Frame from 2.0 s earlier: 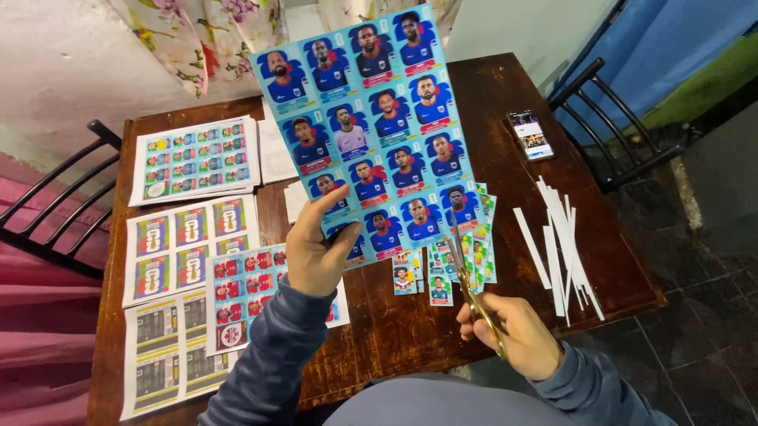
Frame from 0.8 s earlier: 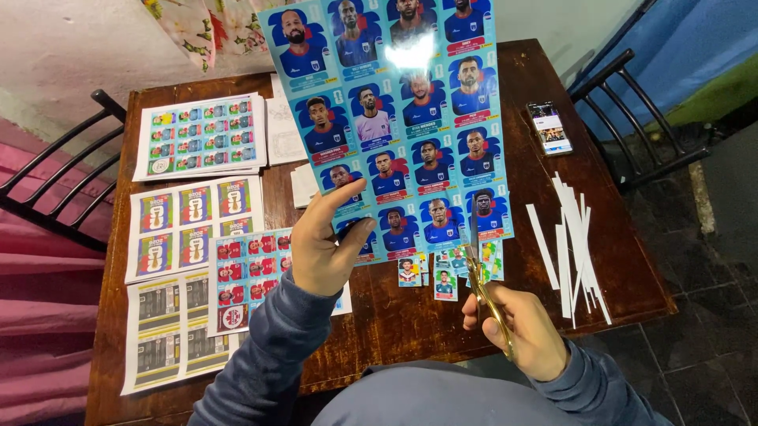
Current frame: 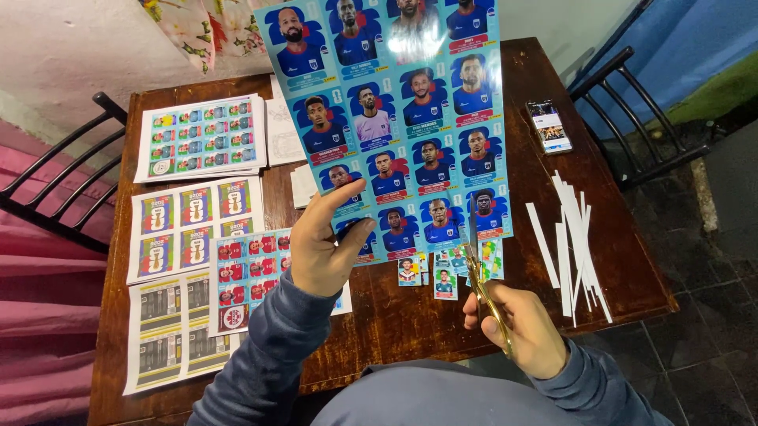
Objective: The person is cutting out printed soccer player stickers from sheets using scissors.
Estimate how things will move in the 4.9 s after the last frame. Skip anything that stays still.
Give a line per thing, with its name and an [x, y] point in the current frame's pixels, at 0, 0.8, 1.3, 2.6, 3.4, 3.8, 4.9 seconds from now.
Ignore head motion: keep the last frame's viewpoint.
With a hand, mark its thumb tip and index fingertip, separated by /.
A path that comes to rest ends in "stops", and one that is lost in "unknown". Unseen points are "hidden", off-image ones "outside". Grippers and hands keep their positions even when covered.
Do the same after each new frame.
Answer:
blue soccer player sticker sheet: [393, 123] [388, 124] [385, 126] [409, 183] [408, 188] [406, 190] [420, 221]
left hand: [372, 224]/[361, 183] [368, 225]/[356, 184] [367, 227]/[356, 188] [381, 270]/[375, 230] [380, 274]/[375, 237] [380, 275]/[375, 238] [387, 299]/[383, 261]
right hand: [485, 324]/[470, 310] [476, 326]/[474, 321] [470, 322]/[476, 325] [478, 313]/[459, 306] [469, 317]/[470, 324] [463, 316]/[467, 324] [470, 302]/[460, 297]

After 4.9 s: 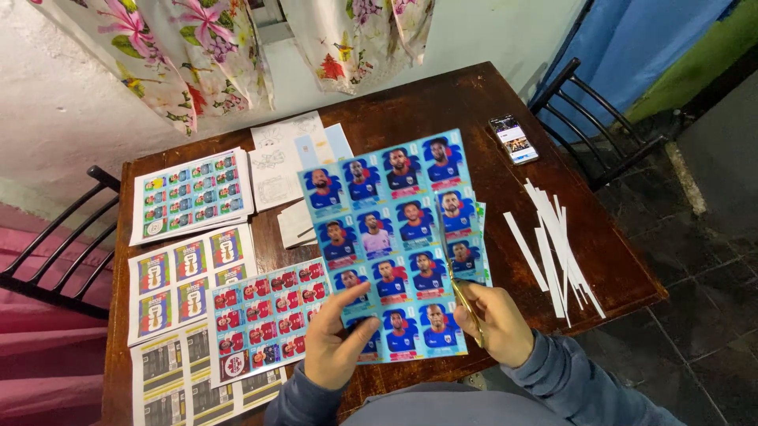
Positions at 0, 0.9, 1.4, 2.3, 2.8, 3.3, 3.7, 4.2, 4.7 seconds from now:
gold-handled scissors: [457, 288] [463, 293] [463, 295] [473, 288] [476, 274] [474, 273] [473, 276] [445, 265] [459, 287]
blue soccer player sticker sheet: [396, 243] [402, 248] [402, 248] [416, 266] [424, 271] [424, 273] [423, 274] [394, 265] [353, 231]
strip of blue player stickers: hidden hidden hidden hidden hidden hidden hidden [433, 219] [432, 299]
left hand: [375, 322]/[366, 286] [380, 328]/[374, 292] [381, 327]/[373, 292] [387, 338]/[383, 301] [392, 342]/[390, 306] [392, 342]/[390, 305] [392, 342]/[390, 306] [386, 316]/[381, 287] [355, 287]/[345, 256]
right hand: [454, 314]/[448, 310] [454, 319]/[448, 315] [453, 320]/[460, 325] [463, 307]/[453, 298] [468, 295]/[451, 276] [466, 296]/[453, 281] [461, 294]/[453, 284] [433, 267]/[437, 275] [458, 312]/[464, 320]

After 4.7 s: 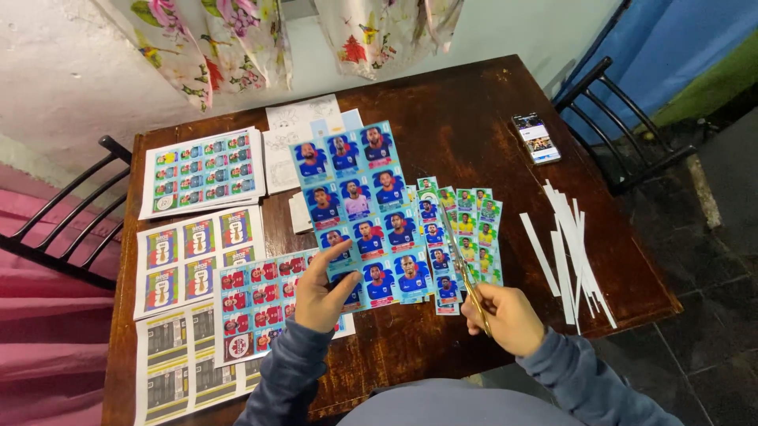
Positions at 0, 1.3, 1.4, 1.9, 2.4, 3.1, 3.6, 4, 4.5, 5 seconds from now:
gold-handled scissors: [465, 282] [461, 306] [460, 306] [461, 306] [460, 306] [460, 307] [461, 304] [460, 304] [460, 306] [458, 311]
blue soccer player sticker sheet: [361, 219] [372, 158] [371, 159] [369, 161] [369, 162] [373, 162] [373, 161] [372, 162] [371, 166] [367, 173]
left hand: [360, 277]/[351, 244] [388, 253]/[366, 204] [388, 253]/[366, 205] [387, 253]/[364, 205] [386, 254]/[363, 206] [388, 254]/[366, 206] [389, 256]/[367, 208] [388, 256]/[366, 209] [388, 258]/[365, 211] [384, 263]/[362, 216]
right hand: [463, 307]/[468, 316] [475, 349]/[466, 344] [476, 349]/[466, 344] [473, 347]/[465, 340] [472, 346]/[464, 340] [471, 348]/[464, 338] [474, 350]/[469, 347] [468, 351]/[472, 350] [464, 353]/[472, 354] [464, 354]/[474, 357]

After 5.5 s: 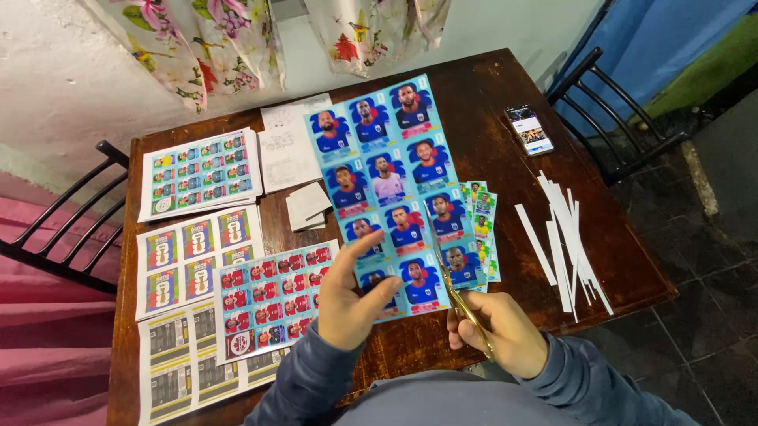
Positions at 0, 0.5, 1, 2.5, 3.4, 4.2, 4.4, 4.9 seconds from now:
gold-handled scissors: [454, 296] [456, 298] [455, 297] [456, 289] [462, 294] [462, 295] [463, 286] [471, 272]
blue soccer player sticker sheet: [390, 199] [396, 204] [392, 203] [412, 249] [417, 251] [416, 251] [420, 256] [433, 268]
left hand: [397, 281]/[382, 235] [404, 286]/[388, 241] [403, 285]/[385, 240] [403, 284]/[391, 239] [410, 288]/[399, 244] [411, 288]/[397, 245] [414, 291]/[402, 247] [424, 304]/[417, 258]
right hand: [464, 329]/[455, 332] [456, 326]/[455, 329] [452, 325]/[455, 333] [455, 315]/[441, 310] [454, 320]/[453, 322] [453, 322]/[464, 328] [463, 313]/[449, 310] [466, 288]/[446, 276]

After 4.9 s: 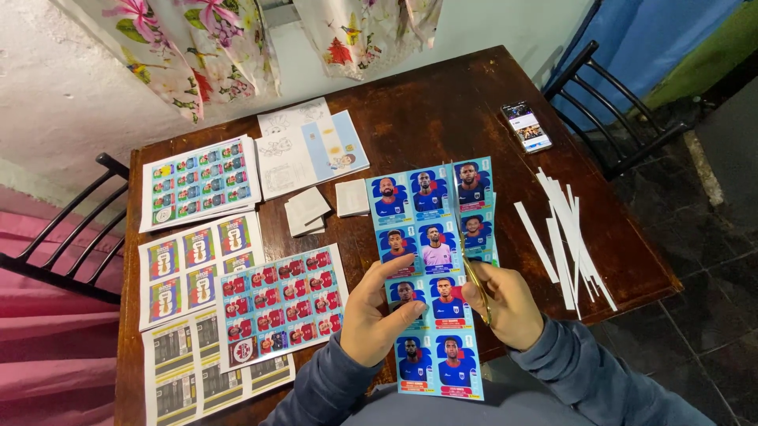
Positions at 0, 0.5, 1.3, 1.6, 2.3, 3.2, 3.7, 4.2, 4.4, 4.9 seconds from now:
gold-handled scissors: [469, 272] [470, 271] [467, 271] [464, 255] [448, 295] [449, 299] [445, 294] [447, 295] [448, 297] [452, 299]
blue soccer player sticker sheet: [430, 270] [431, 270] [421, 275] [426, 256] [327, 164] [364, 154] stops
strip of blue player stickers: hidden hidden [463, 203] [461, 206] [442, 264] stops
left hand: [423, 307]/[414, 260] [426, 307]/[417, 260] [425, 303]/[415, 260] [421, 316]/[412, 265] [361, 247]/[338, 208] [395, 253]/[371, 206] stops
right hand: [464, 289]/[445, 277] [466, 291]/[447, 281] [458, 286]/[453, 286] [454, 260]/[452, 268] [456, 335]/[467, 335] [453, 333]/[457, 332] [454, 334]/[457, 331] [455, 336]/[460, 335] [454, 333]/[461, 338] [453, 332]/[462, 342]

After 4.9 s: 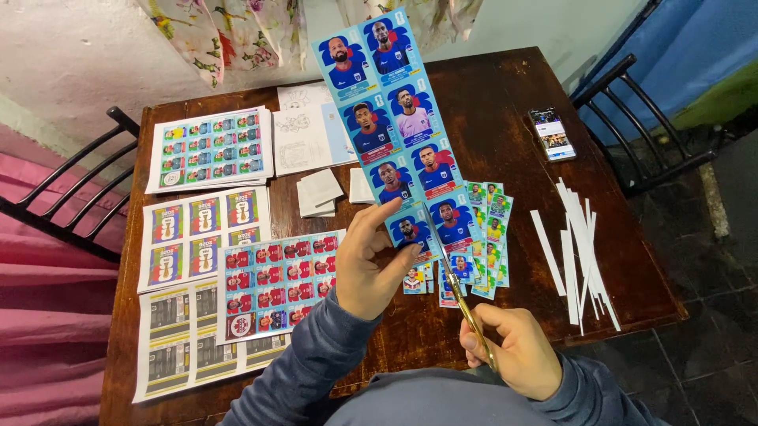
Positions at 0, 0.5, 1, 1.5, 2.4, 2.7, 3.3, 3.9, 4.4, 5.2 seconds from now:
blue soccer player sticker sheet: [398, 143] [386, 160] [408, 191] [426, 212] [424, 211] [424, 212] [410, 216] [445, 255] stops
left hand: [415, 248]/[398, 199] [394, 231]/[372, 178] [391, 244]/[379, 190] [420, 262]/[403, 211] [416, 264]/[402, 213] [416, 264]/[402, 212] [393, 244]/[383, 196] [431, 274]/[419, 224] stops
right hand: [460, 334]/[467, 345] [456, 341]/[472, 347] [485, 340]/[470, 356] [466, 340]/[465, 341] [460, 343]/[470, 350] [459, 341]/[470, 349] [476, 342]/[475, 358] [464, 323]/[456, 323] [462, 329]/[462, 331] [457, 332]/[470, 340]

